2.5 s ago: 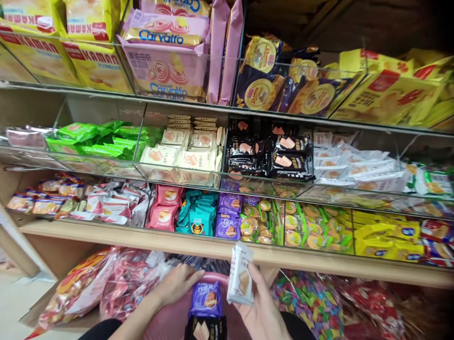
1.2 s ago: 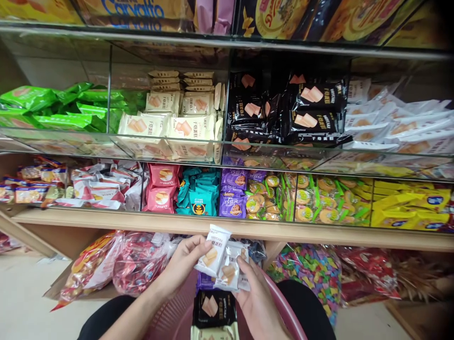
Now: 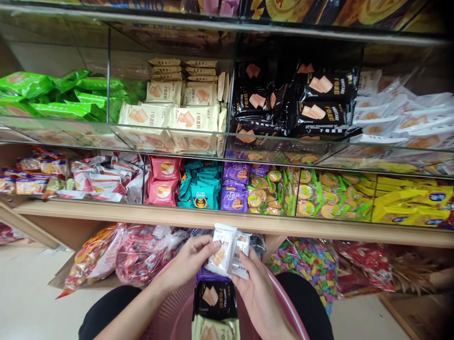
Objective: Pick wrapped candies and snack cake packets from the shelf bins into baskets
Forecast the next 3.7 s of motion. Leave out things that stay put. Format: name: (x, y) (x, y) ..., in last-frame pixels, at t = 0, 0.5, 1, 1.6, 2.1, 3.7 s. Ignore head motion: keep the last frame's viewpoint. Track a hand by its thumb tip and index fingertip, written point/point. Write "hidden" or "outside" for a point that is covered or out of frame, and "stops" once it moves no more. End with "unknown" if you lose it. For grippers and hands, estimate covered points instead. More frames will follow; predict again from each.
white snack cake packets: (227, 252) (220, 251) (219, 270) (218, 281) (218, 253) (231, 253)
left hand: (221, 244)/(221, 256) (212, 240)/(216, 243) (216, 261)/(217, 262) (219, 274)/(222, 273) (214, 245)/(214, 251) (228, 272)/(227, 229)
right hand: (242, 252)/(240, 233) (229, 264)/(228, 244) (229, 267)/(222, 255) (231, 268)/(223, 263) (231, 271)/(224, 251) (240, 256)/(233, 244)

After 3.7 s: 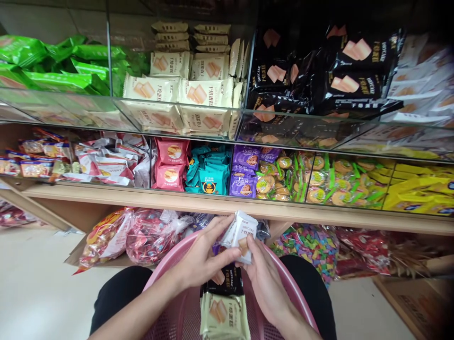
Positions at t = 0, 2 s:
white snack cake packets: (240, 236) (246, 288)
left hand: (238, 253)/(237, 213) (209, 232)/(209, 235)
right hand: (249, 239)/(241, 228) (246, 279)/(247, 278)

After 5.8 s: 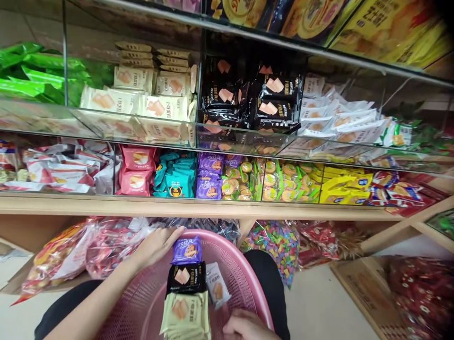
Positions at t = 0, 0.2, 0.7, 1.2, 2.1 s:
right hand: (223, 327)/(231, 325) (217, 315)/(218, 295) (212, 309)/(217, 286) unknown

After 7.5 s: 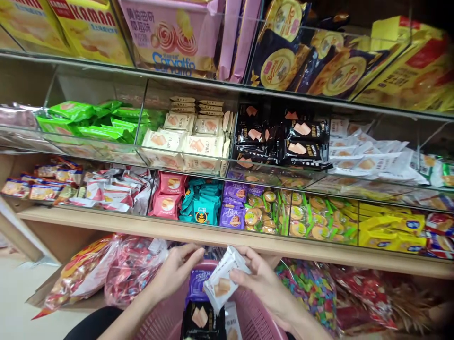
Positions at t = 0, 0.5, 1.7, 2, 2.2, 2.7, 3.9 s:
white snack cake packets: (226, 279) (221, 272) (219, 273) (221, 286) (220, 288) (217, 265) (233, 322)
left hand: (204, 252)/(206, 262) (214, 268)/(223, 268) (218, 282)/(222, 259) (215, 289)/(223, 275) (215, 291)/(223, 283) (215, 270)/(219, 259) (205, 256)/(212, 246)
right hand: (233, 272)/(230, 253) (226, 266)/(229, 245) (230, 264)/(241, 244) (233, 292)/(233, 244) (232, 294)/(232, 244) (226, 270)/(223, 253) (234, 318)/(232, 307)

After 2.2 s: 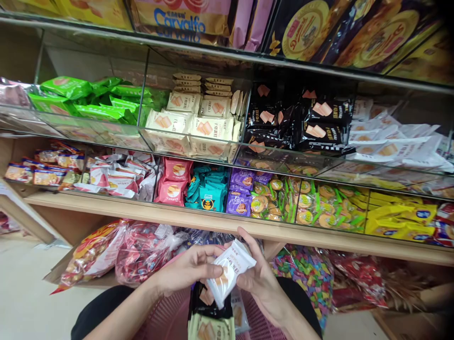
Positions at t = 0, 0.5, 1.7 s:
white snack cake packets: (229, 271) (225, 249) (238, 300)
left hand: (225, 274)/(231, 266) (223, 254)/(226, 243) (213, 241)/(218, 231)
right hand: (242, 277)/(239, 229) (235, 255)/(230, 238) (240, 296)/(237, 287)

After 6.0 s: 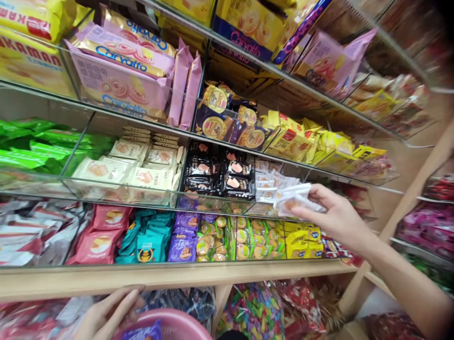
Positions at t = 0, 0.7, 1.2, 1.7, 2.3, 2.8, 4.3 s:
white snack cake packets: (296, 200) (165, 319) (158, 319) (159, 319) outside (167, 317) outside
right hand: (292, 209)/(293, 197) outside/(167, 317) (165, 319)/(167, 286) outside/(168, 301) outside/(162, 316) (165, 322)/(168, 303) outside

